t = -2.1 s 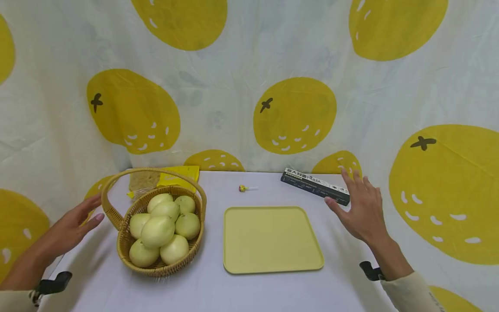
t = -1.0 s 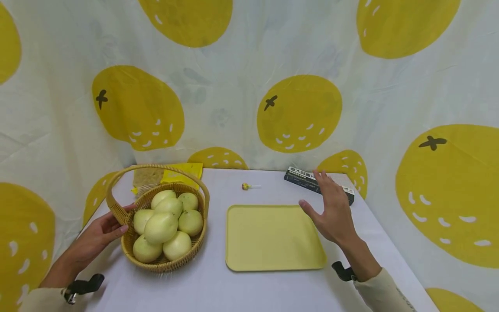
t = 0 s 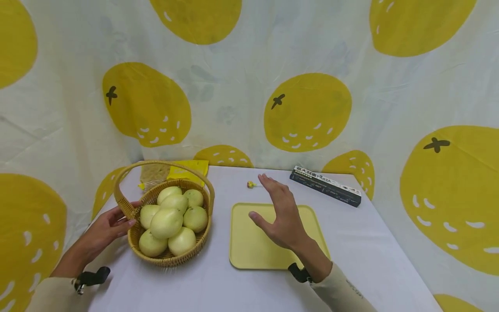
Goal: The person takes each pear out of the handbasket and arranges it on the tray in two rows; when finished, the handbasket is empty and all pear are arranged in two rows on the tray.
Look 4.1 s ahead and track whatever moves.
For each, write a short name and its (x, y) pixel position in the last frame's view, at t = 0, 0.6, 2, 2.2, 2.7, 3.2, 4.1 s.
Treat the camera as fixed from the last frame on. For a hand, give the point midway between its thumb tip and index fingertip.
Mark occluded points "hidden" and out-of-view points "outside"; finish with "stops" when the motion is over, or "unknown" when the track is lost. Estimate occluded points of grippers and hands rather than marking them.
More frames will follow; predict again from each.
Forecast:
pale yellow pear: (166, 223) (166, 223) (166, 223) (166, 223) (166, 223) (168, 221) (190, 219)
right hand: (260, 196) (222, 207) (167, 222) (164, 225) (165, 224) (167, 222) (192, 220)

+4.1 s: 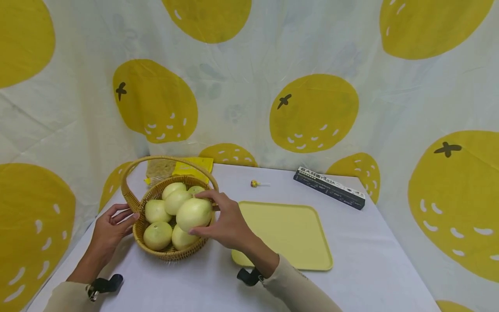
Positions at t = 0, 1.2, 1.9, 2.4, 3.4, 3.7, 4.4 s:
pale yellow pear: (194, 215) (245, 205) (248, 207) (246, 213) (244, 208) stops
right hand: (196, 215) (251, 205) (252, 205) (252, 206) (252, 203) (253, 203) (256, 197)

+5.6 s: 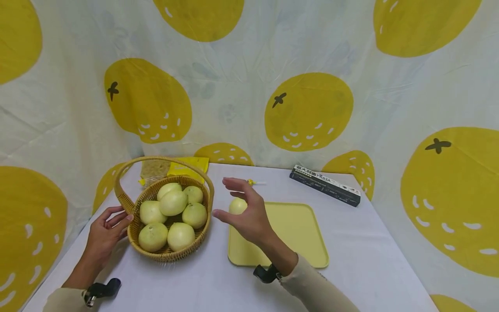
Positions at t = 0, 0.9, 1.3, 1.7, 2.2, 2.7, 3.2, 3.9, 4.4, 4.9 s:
right hand: (223, 197) (190, 205) (182, 202) (176, 199) (172, 203) (172, 200) (175, 203) (170, 206) (171, 209) (180, 211)

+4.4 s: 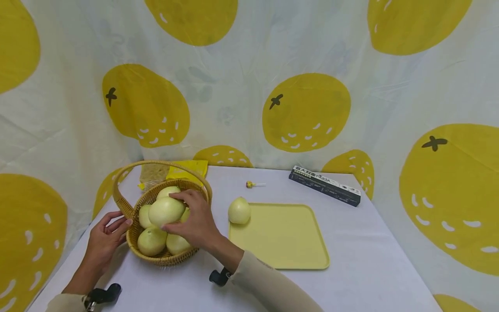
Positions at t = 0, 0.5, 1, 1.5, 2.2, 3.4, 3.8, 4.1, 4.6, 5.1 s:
pale yellow pear: (166, 212) (174, 214) (193, 214) (213, 215) (241, 210) (261, 216) (261, 212) stops
right hand: (168, 212) (177, 215) (198, 214) (219, 214) (250, 208) (268, 212) (271, 207) stops

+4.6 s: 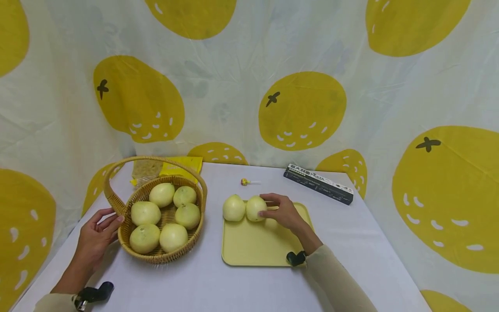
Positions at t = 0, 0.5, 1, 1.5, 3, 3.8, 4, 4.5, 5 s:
right hand: (264, 205) (264, 205) (264, 205) (264, 205) (245, 197) (205, 209) (197, 209) (186, 209) (185, 207)

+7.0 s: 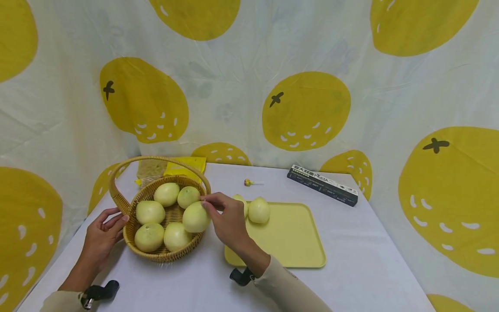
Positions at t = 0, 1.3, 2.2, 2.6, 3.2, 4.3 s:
pale yellow pear with stem: (196, 218) (257, 218) (286, 219) (282, 217) (280, 215) (280, 211)
right hand: (206, 202) (271, 203) (299, 204) (294, 201) (292, 200) (286, 208)

